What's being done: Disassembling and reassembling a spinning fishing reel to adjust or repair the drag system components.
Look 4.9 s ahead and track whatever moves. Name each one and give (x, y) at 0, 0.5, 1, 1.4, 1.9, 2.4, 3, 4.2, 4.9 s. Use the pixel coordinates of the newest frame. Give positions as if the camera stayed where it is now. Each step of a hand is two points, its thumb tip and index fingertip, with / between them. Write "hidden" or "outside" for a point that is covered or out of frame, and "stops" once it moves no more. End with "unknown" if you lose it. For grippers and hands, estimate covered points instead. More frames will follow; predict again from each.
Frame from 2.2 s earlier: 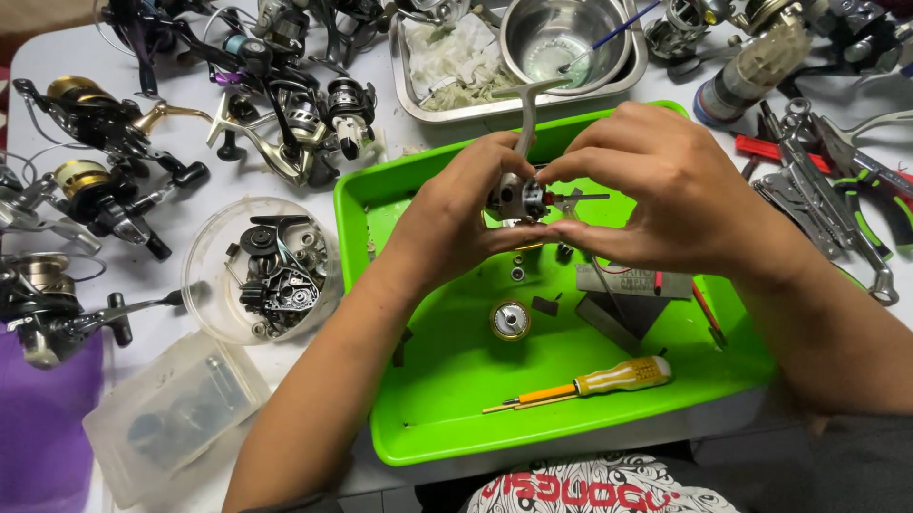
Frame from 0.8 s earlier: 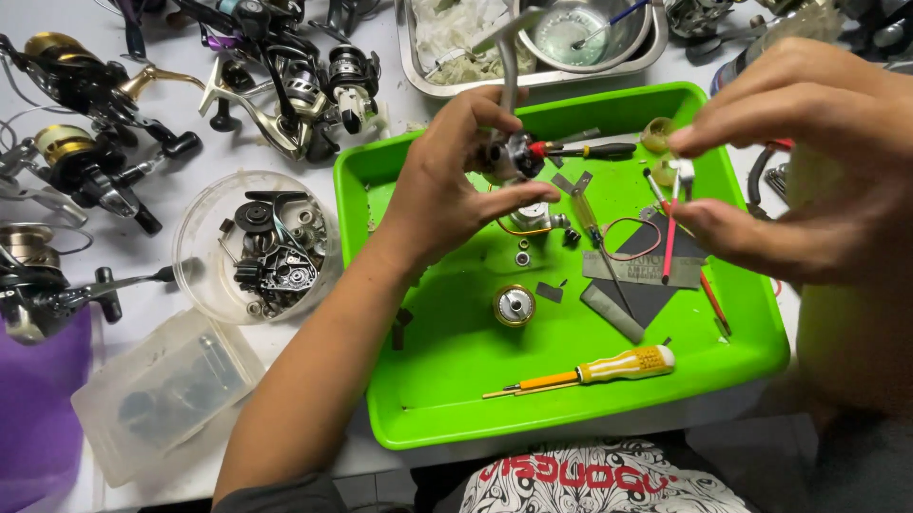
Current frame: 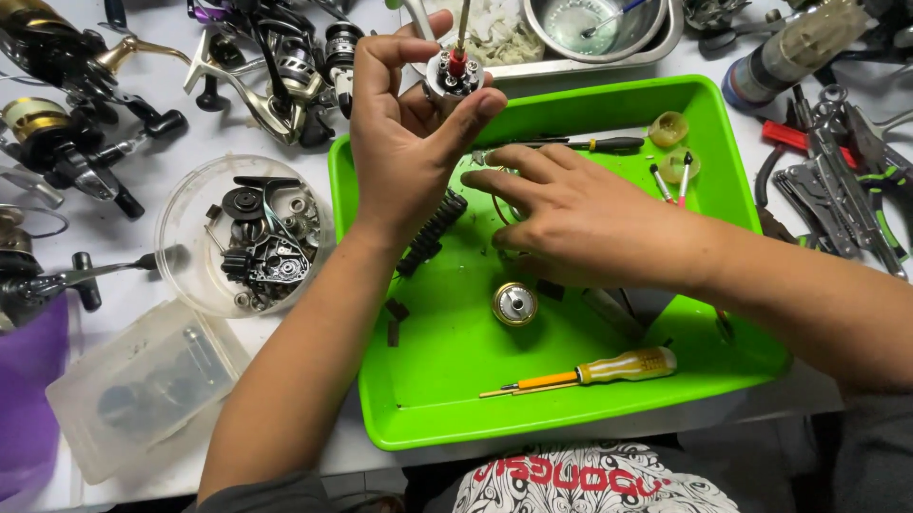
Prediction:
silver spinning reel body: (451, 77) (475, 94) (498, 120) (508, 137) (516, 146) (512, 142) (471, 100) (363, 60) (415, 73)
small red shaft sleeve: (456, 63) (487, 85) (514, 119) (533, 147) (541, 159) (564, 161) (624, 171) hidden (446, 208)
left hand: (492, 100)/(432, 62) (517, 126)/(460, 66) (539, 151)/(495, 63) (546, 158)/(525, 97) (541, 166)/(539, 111) (550, 165)/(536, 105) (519, 108)/(463, 45) (413, 50)/(325, 26) (462, 74)/(407, 40)
right hand: (544, 258)/(511, 239) (571, 222)/(571, 199) (762, 110)/(789, 61) (608, 205)/(625, 165) (541, 163)/(556, 146) (569, 154)/(578, 153) (628, 170)/(627, 162) (461, 198)/(460, 198) (532, 255)/(532, 233)

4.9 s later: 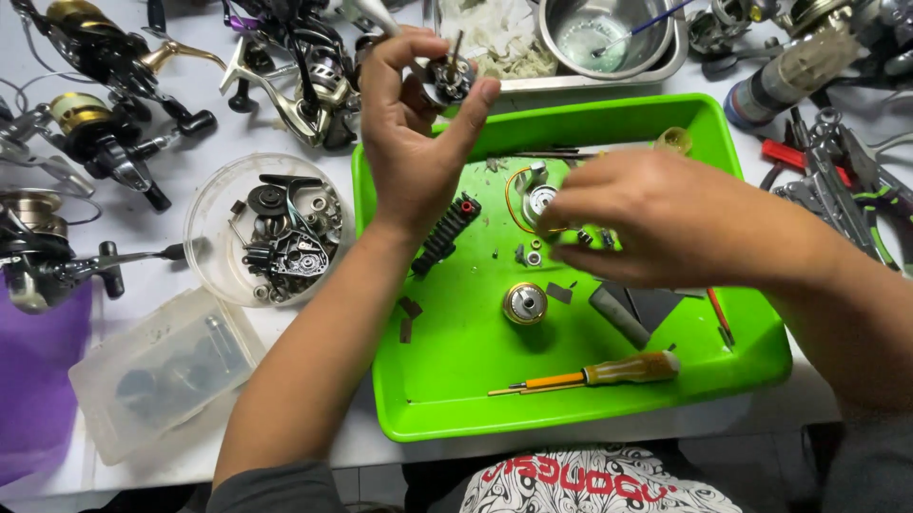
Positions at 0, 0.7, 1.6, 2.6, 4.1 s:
silver spinning reel body: (447, 81) (495, 112) (524, 162) stops
yellow-handled screwdriver: (598, 375) (592, 375) (694, 156) (684, 159) (670, 163)
left hand: (489, 84)/(442, 51) (538, 131)/(507, 65) (553, 183)/(544, 139) (545, 184)/(545, 141) (529, 198)/(538, 136)
right hand: (547, 254)/(547, 234) (618, 373)/(624, 367) (716, 169)/(688, 126) (702, 174)/(677, 129) (673, 185)/(654, 144)

